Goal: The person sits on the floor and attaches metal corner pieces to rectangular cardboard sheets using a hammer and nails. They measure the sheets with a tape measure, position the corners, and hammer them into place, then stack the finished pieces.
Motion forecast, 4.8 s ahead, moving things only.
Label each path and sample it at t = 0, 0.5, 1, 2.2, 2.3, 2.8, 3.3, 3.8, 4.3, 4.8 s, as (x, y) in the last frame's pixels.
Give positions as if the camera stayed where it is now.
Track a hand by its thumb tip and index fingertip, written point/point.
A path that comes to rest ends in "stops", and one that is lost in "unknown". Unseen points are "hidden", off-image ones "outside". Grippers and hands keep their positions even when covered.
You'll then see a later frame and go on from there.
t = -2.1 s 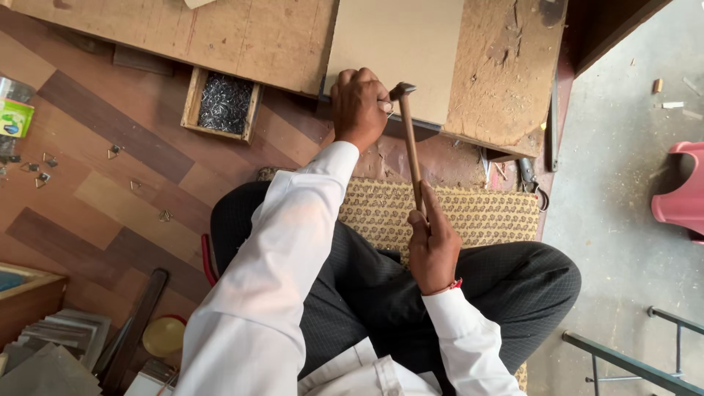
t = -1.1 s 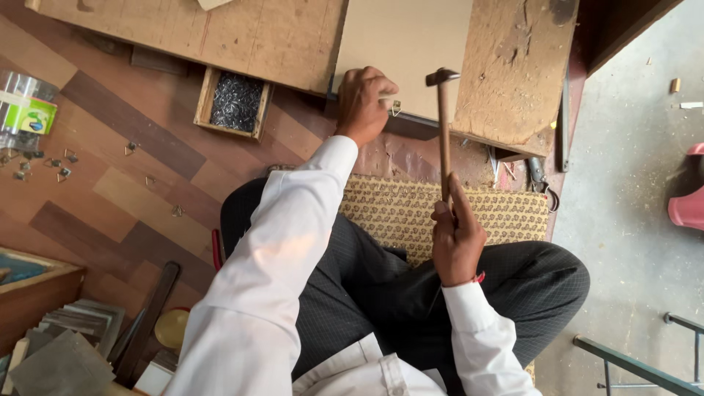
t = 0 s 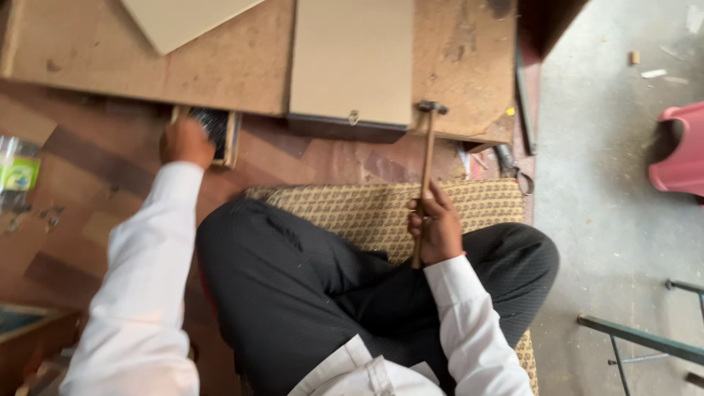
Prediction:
small hammer with wooden handle: (425, 176) (421, 180) (424, 180) (422, 175) (422, 175) (421, 169) (397, 163) (396, 155) stops
left hand: (211, 140)/(202, 136) (226, 143)/(221, 143) (217, 134)/(212, 138) (349, 104)/(350, 105) (352, 106)/(352, 106) (357, 107)/(357, 107) (349, 109)/(353, 110) stops
right hand: (426, 195)/(425, 176) (421, 197)/(421, 180) (423, 196)/(425, 178) (421, 192)/(415, 181) (421, 191)/(414, 180) (418, 188)/(413, 177) (401, 200)/(409, 174) (403, 198)/(408, 172) stops

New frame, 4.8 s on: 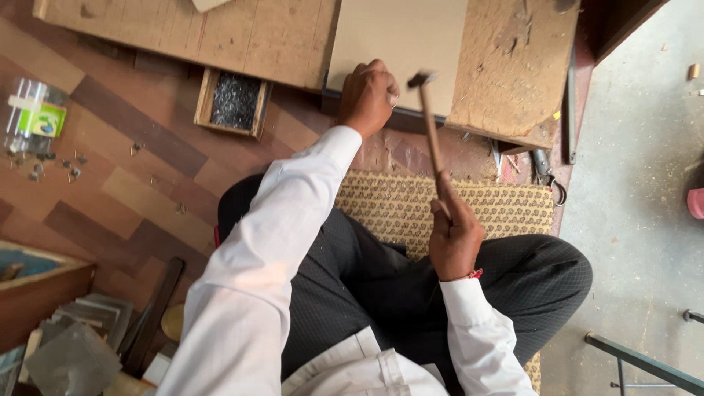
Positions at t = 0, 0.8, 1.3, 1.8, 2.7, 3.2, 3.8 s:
small hammer with wooden handle: (435, 154) (431, 149) (425, 156) (442, 153) (442, 150) (421, 168) (434, 145)
left hand: (387, 93)/(392, 97) (386, 94)/(387, 92) (389, 93)/(390, 95) (386, 93)/(389, 91) (379, 95)/(386, 97) (377, 99)/(371, 118) (378, 92)/(373, 109)
right hand: (436, 200)/(446, 173) (430, 194)/(442, 170) (429, 201)/(438, 174) (442, 201)/(453, 175) (439, 205)/(450, 177) (418, 210)/(431, 182) (426, 205)/(439, 180)

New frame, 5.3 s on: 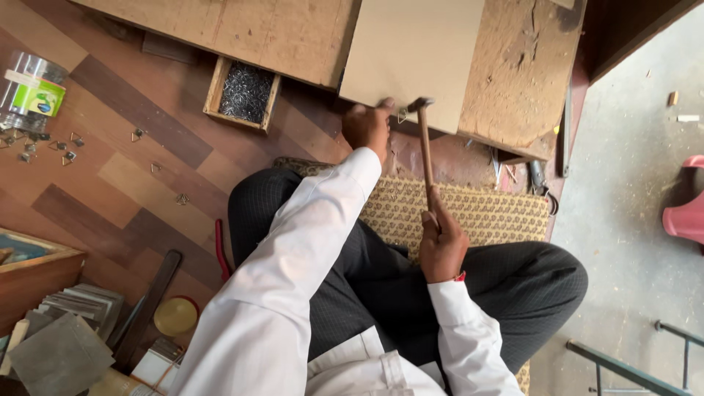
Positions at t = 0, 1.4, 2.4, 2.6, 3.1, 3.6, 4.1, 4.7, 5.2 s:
small hammer with wooden handle: (427, 171) (468, 189) (427, 175) (424, 162) (424, 168) (463, 154) (464, 180) (454, 178) (454, 178)
tan rectangular board: (412, 51) (418, 52) (413, 51) (406, 49) (404, 47) (408, 46) (419, 44) (430, 38) (428, 38)
left hand: (391, 98)/(383, 115) (406, 104)/(399, 118) (376, 94)/(366, 108) (371, 93)/(364, 107) (369, 92)/(358, 104) (369, 92)/(370, 112) (399, 113)/(399, 113) (397, 101)/(405, 101) (391, 91)/(387, 89)
right hand: (429, 213)/(436, 188) (463, 208)/(473, 187) (431, 215)/(443, 191) (429, 216)/(436, 191) (424, 207)/(429, 183) (455, 205)/(467, 180) (459, 200)/(465, 188) (465, 199)/(472, 190) (495, 171)/(488, 154)

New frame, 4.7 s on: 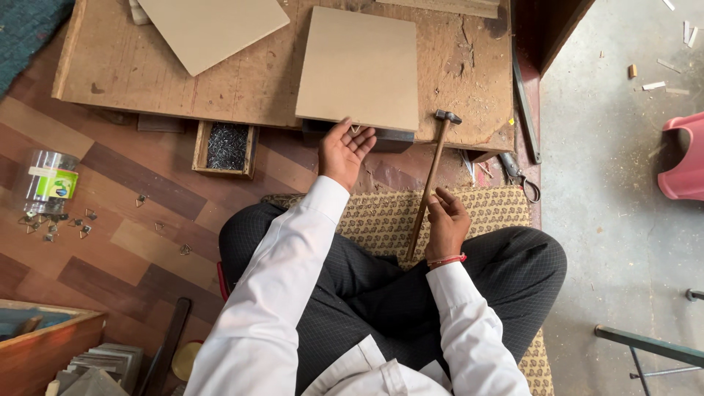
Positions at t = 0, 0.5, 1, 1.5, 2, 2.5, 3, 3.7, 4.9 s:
small hammer with wooden handle: (430, 181) (430, 181) (430, 181) (430, 181) (427, 174) (447, 133) (450, 139) stops
tan rectangular board: (360, 66) (353, 67) outside outside stops
tan rectangular board: (207, 17) (207, 17) (207, 17) (207, 17) outside outside (447, 44) (420, 79) (359, 73)
left hand: (347, 124)/(355, 122) (335, 116)/(332, 115) (290, 77)/(309, 80) (288, 73)/(285, 69) (192, 30)/(203, 31) (247, 33)/(243, 28) (348, 106)/(349, 90) (315, 99)/(339, 91) (331, 133)/(320, 99)
right hand: (431, 197)/(437, 188) (438, 164)/(434, 151) (486, 4)/(485, 1) (439, 21)/(427, 20) (420, 171)/(419, 162) (452, 116)/(456, 108) (528, 104)/(517, 83) (455, 153)/(450, 134) (403, 137)/(406, 122)

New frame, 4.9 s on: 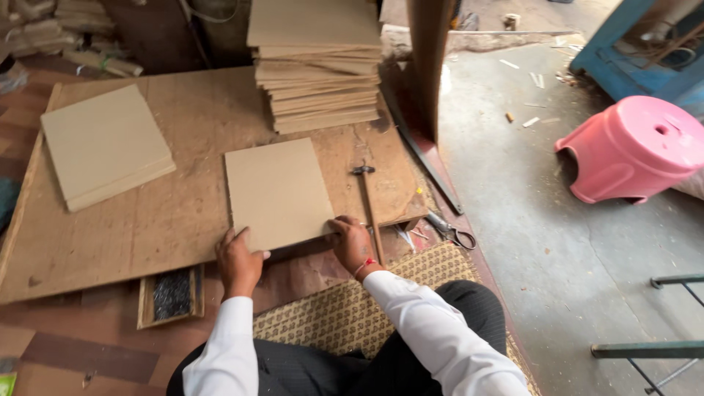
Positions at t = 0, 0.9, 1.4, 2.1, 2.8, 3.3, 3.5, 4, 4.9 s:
small triangular metal hanger: outside outside outside outside hidden hidden hidden (306, 284) (321, 273)
left hand: (265, 253)/(247, 227) (270, 257)/(250, 229) (145, 284)/(136, 280) outside (71, 371)/(68, 366) (213, 298)/(214, 293) (306, 272)/(308, 275) (303, 278)/(307, 280) (307, 271)/(313, 272)
right hand: (331, 236)/(329, 222) (334, 232)/(328, 223) (360, 234)/(362, 224) (310, 325)/(315, 322) (324, 319)/(330, 314) (291, 306)/(292, 290) (306, 287)/(306, 275) (311, 279)/(311, 282) (327, 271)/(324, 273)

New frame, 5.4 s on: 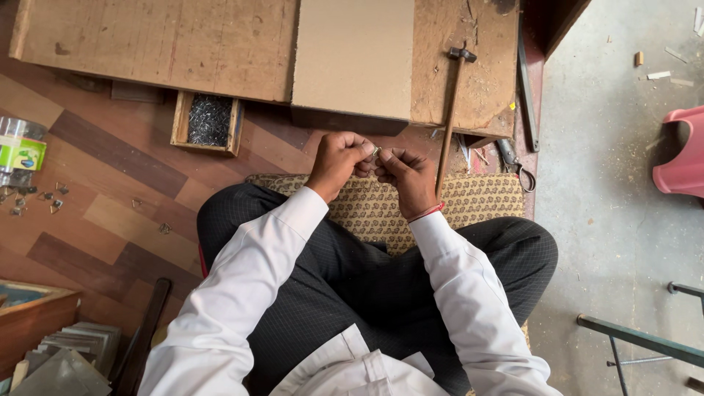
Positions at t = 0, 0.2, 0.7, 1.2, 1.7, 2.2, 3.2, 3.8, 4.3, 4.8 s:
small triangular metal hanger: (374, 154) (375, 153) (371, 158) (372, 155) (371, 160) (359, 115) (353, 104) stops
left hand: (371, 143)/(372, 151) (370, 144)/(371, 152) (370, 144)/(371, 151) (369, 144)/(372, 150) (367, 149)/(366, 154) (214, 103)/(214, 102) (212, 102)/(213, 104) (340, 92)/(340, 93) (347, 95)/(347, 96) (349, 98)/(349, 98)
right hand: (387, 152)/(380, 154) (384, 154)/(378, 155) (380, 156)/(373, 156) (381, 155)/(375, 156) (378, 155)/(373, 157) (363, 115)/(361, 118) (356, 106)/(356, 110) stops

